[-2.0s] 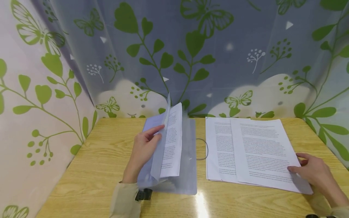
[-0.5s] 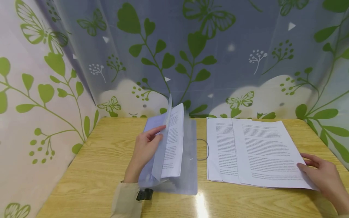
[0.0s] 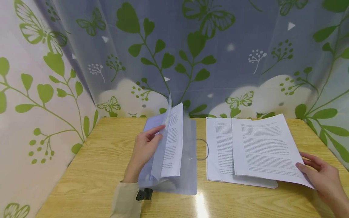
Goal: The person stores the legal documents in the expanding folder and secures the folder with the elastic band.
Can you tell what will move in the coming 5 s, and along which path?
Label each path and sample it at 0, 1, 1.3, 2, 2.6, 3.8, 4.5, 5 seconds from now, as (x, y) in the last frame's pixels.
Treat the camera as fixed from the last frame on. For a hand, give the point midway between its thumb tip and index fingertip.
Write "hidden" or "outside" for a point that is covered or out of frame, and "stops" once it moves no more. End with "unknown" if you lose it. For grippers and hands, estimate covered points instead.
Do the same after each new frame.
white printed document: (267, 150) (255, 146) (251, 146) (238, 145) (229, 143) (214, 138) (204, 138) (198, 140)
right hand: (295, 155) (282, 152) (277, 152) (265, 149) (257, 145) (239, 138) (230, 140) (222, 142)

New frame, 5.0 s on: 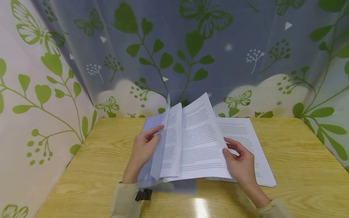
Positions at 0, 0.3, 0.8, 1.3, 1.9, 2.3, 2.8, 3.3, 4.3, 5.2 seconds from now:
white printed document: (196, 139) (194, 139) (193, 142) (191, 145) (190, 145) (189, 145) (187, 146) (186, 148) (184, 148) (182, 150)
right hand: (221, 142) (219, 142) (215, 144) (209, 146) (207, 147) (204, 147) (200, 146) (197, 146) (190, 146) (184, 151)

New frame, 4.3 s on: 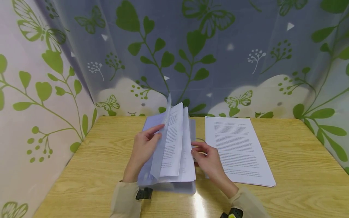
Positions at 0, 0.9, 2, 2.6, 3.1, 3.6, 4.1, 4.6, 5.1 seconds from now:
right hand: (190, 145) (185, 150) (190, 150) (222, 146) (246, 150) (254, 150) (258, 151) (259, 154) (257, 155)

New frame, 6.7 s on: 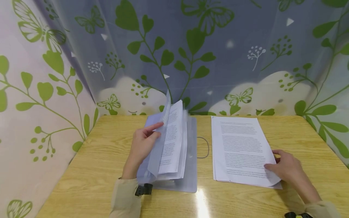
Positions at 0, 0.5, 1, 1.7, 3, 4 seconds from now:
white printed document: (244, 149) (246, 149) (245, 148) (245, 149) (242, 143) (228, 140)
right hand: (266, 156) (266, 157) (265, 155) (266, 149) (265, 144) (252, 140)

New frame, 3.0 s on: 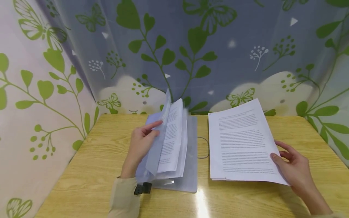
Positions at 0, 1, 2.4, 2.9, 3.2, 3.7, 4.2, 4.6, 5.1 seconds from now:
white printed document: (243, 143) (229, 140) (210, 137) (206, 137) (204, 137) (201, 138) (199, 139) (197, 140) (196, 144)
right hand: (267, 144) (254, 141) (233, 138) (229, 139) (226, 139) (221, 139) (216, 140) (212, 140) (208, 143)

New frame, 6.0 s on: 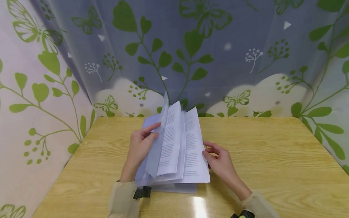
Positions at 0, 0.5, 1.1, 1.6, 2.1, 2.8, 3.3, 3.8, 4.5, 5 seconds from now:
white printed document: (192, 147) (191, 148) (189, 148) (188, 148) (187, 149) (187, 148) (186, 151) stops
right hand: (202, 145) (198, 145) (195, 145) (192, 147) (191, 147) (191, 148) (188, 151) (186, 152) (196, 151) (213, 150)

